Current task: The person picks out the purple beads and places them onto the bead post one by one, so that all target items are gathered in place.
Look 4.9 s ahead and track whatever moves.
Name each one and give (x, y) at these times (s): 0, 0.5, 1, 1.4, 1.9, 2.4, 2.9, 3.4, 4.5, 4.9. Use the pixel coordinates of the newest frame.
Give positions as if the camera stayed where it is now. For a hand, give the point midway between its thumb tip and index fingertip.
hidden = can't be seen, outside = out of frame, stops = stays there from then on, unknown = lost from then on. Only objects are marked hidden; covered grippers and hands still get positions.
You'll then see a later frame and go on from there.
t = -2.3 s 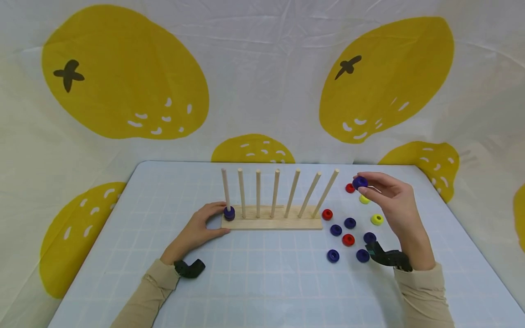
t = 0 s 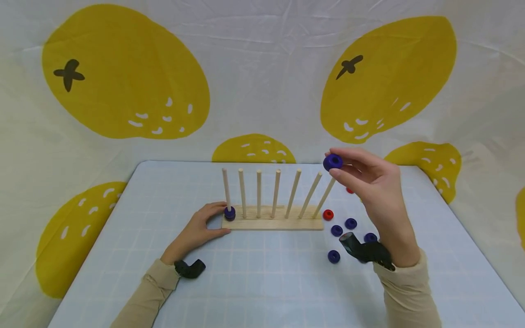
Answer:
purple bead: (333, 163) (313, 150) (289, 144) (270, 139) (248, 138) (232, 147) (227, 159) (224, 167) (230, 209) (230, 209)
right hand: (335, 161) (314, 151) (288, 145) (268, 139) (245, 137) (229, 147) (223, 159) (221, 168) stops

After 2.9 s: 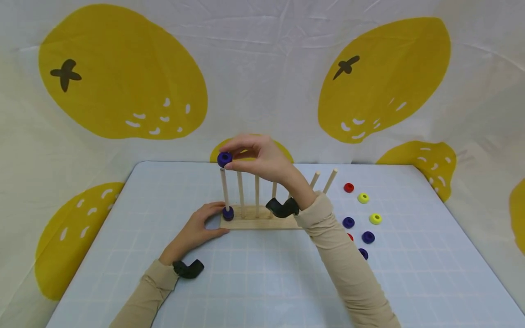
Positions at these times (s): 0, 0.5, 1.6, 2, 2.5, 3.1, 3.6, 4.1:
purple bead: (225, 159) (222, 167) (228, 208) stops
right hand: (222, 159) (219, 168) (219, 170) (220, 167) (230, 150) (255, 147) (283, 148) (312, 151)

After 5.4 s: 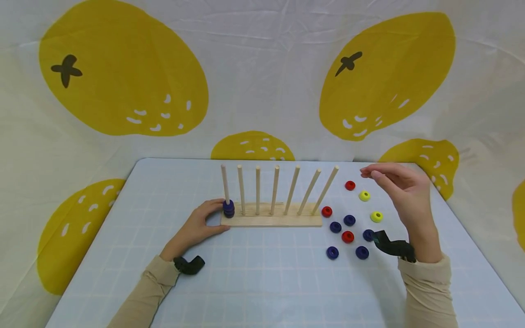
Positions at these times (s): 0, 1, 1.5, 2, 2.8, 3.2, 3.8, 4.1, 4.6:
purple bead: (349, 220) (349, 220) (350, 219) (349, 219) (349, 216) (349, 214) (349, 207) (350, 202) (351, 196)
right hand: (373, 171) (352, 215) (350, 221) (350, 221) (349, 219) (350, 216) (349, 209) (350, 204) (352, 198)

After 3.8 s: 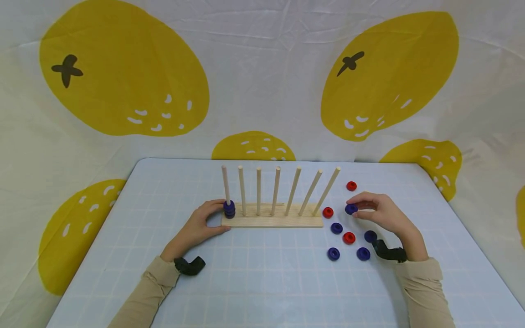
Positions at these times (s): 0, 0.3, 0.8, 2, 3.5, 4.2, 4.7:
purple bead: (351, 209) (351, 204) (353, 198) (360, 173) (337, 136) (304, 129) hidden
right hand: (351, 210) (351, 205) (353, 199) (361, 172) (336, 134) (300, 126) unknown

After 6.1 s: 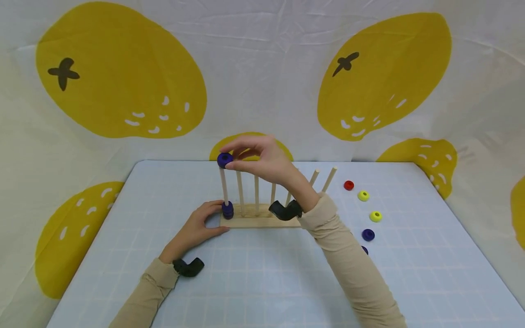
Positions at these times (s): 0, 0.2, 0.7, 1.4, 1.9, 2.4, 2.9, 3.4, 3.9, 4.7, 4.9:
purple bead: (225, 160) (223, 164) (220, 168) (225, 202) stops
right hand: (223, 159) (221, 163) (218, 167) (218, 164) (225, 150) (252, 146) (291, 148) (346, 161) (366, 192) (369, 228) (369, 231)

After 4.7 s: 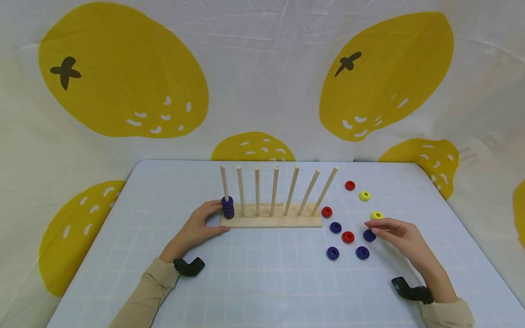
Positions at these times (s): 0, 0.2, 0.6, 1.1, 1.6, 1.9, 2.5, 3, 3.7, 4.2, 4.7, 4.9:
purple bead: (369, 235) (369, 235) (369, 237) (369, 238) (368, 233) (370, 229) (368, 215) (363, 199) (356, 174) (344, 161) (327, 150) (319, 147)
right hand: (371, 227) (371, 231) (368, 238) (368, 238) (368, 234) (369, 229) (368, 214) (364, 197) (355, 172) (344, 156) (328, 147) (320, 144)

